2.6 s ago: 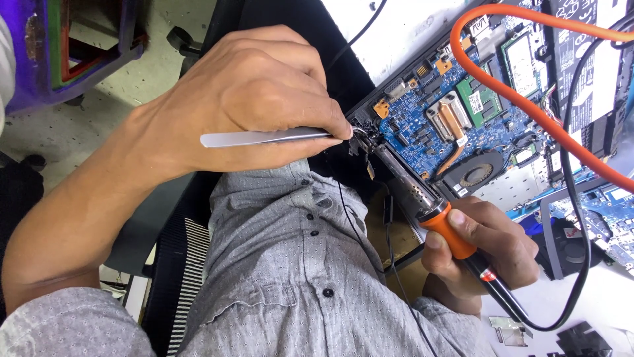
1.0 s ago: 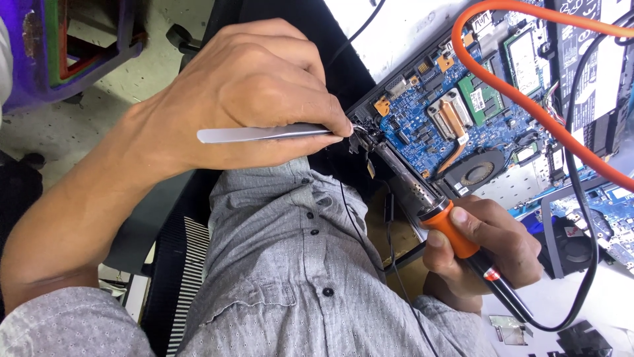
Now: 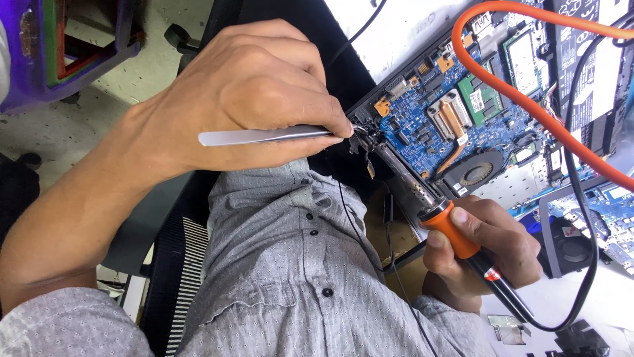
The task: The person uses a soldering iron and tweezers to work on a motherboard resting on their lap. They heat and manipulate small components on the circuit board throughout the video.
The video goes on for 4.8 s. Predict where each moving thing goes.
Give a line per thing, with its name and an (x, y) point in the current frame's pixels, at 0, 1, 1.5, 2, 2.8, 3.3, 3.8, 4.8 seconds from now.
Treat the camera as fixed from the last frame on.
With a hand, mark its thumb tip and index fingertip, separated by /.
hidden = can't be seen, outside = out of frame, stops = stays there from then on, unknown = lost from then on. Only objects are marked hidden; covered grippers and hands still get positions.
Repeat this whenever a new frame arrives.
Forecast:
silver curved-tip tweezers: (277, 134) (284, 143) (258, 149) (246, 90) (256, 83) stops
soldering iron with orange and black handle: (449, 225) (454, 225) (522, 212) (537, 149) (518, 102) (510, 98) (512, 95) (526, 93)
left hand: (339, 132)/(344, 130) (340, 138)/(343, 132) (337, 134)/(337, 134) (339, 90)/(343, 79) (338, 74)/(346, 63) stops
right hand: (433, 229)/(462, 220) (443, 231)/(471, 221) (527, 221)/(534, 198) (564, 154)/(549, 130) (542, 109)/(525, 72) (538, 100)/(520, 63) (544, 89)/(517, 63) (559, 77)/(524, 58)

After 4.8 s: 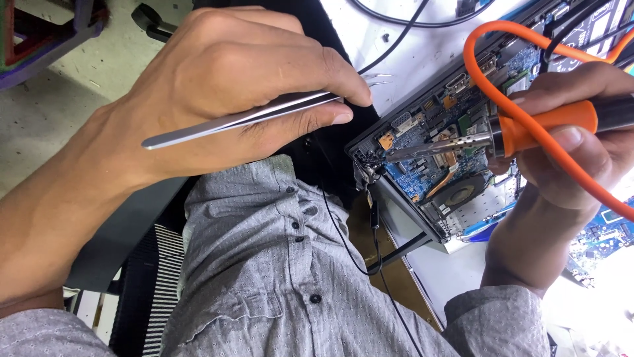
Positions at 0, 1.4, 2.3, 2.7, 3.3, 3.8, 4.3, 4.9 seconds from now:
soldering iron with orange and black handle: (523, 132) (501, 121) (492, 106) (493, 104) (490, 103) (484, 99) (489, 98) (557, 115)
right hand: (557, 123)/(522, 97) (532, 118)/(508, 84) (523, 95)/(488, 69) (523, 98)/(487, 71) (519, 98)/(485, 72) (512, 94)/(486, 66) (517, 93)/(480, 70) (594, 94)/(545, 84)

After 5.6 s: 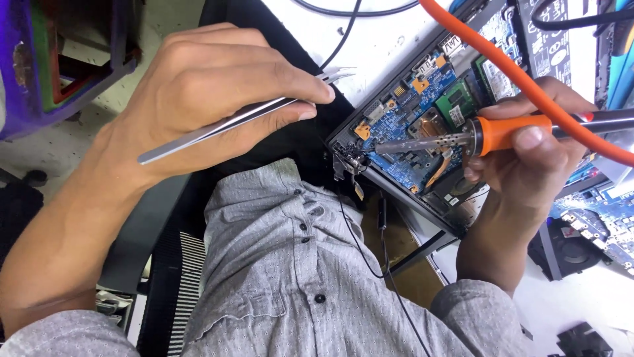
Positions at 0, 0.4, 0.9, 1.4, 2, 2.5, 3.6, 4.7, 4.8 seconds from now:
silver curved-tip tweezers: (246, 116) (246, 115) (244, 115) (244, 115) (243, 115) (243, 116) (225, 147) (252, 184) (249, 182)
soldering iron with orange and black handle: (500, 134) (492, 137) (488, 138) (487, 139) (486, 138) (486, 139) (474, 229) (457, 238) (458, 239)
left hand: (318, 104)/(324, 99) (317, 102)/(324, 96) (318, 101)/(324, 96) (318, 101)/(324, 95) (317, 102)/(322, 95) (317, 105)/(321, 95) (310, 160)/(317, 164) (317, 155)/(330, 162) (314, 152)/(321, 157)
right hand: (514, 125)/(491, 112) (510, 131)/(491, 112) (507, 130)/(499, 113) (507, 130)/(494, 113) (510, 127)/(492, 113) (507, 129)/(490, 115) (482, 238)/(493, 218) (463, 253)/(476, 232) (463, 253)/(476, 231)

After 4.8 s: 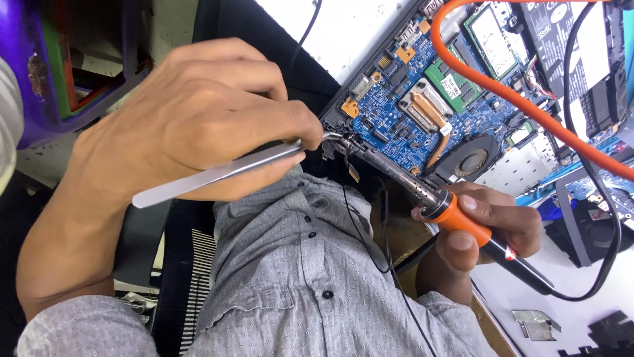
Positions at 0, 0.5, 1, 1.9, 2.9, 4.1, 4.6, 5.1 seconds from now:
silver curved-tip tweezers: (238, 168) (243, 167) (241, 161) (237, 156) (237, 144) (238, 142) (240, 143) (241, 148)
soldering iron with orange and black handle: (458, 219) (447, 219) (447, 216) (432, 221) (424, 221) stops
left hand: (302, 136)/(307, 139) (307, 134)/(308, 140) (307, 134)/(302, 138) (306, 128)/(289, 144) (303, 125)/(289, 141) (302, 123)/(288, 138) (304, 122)/(289, 137) (305, 125)/(295, 141)
right hand: (463, 233)/(478, 211) (449, 229)/(463, 210) (450, 226)/(462, 206) (437, 232)/(449, 218) (427, 232)/(437, 218) (412, 230)/(434, 220) (412, 228)/(434, 218) (420, 221)/(433, 216)

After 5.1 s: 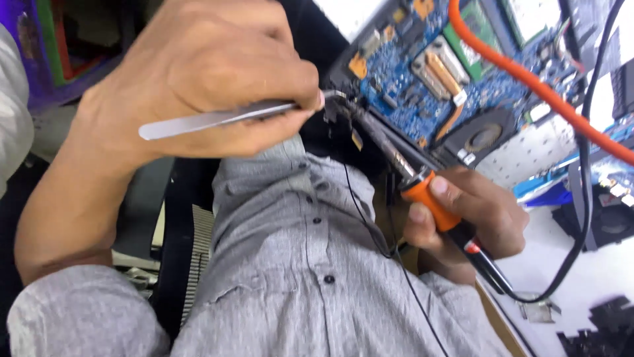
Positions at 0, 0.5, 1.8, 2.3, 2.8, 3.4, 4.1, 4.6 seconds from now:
silver curved-tip tweezers: (241, 114) (243, 124) stops
right hand: (429, 199)/(443, 194) (413, 209)/(437, 198) (416, 206)/(442, 200) (411, 207)/(437, 198) (411, 205)/(437, 195) (410, 204)/(437, 196) (418, 202)/(443, 189) (415, 205)/(440, 190)

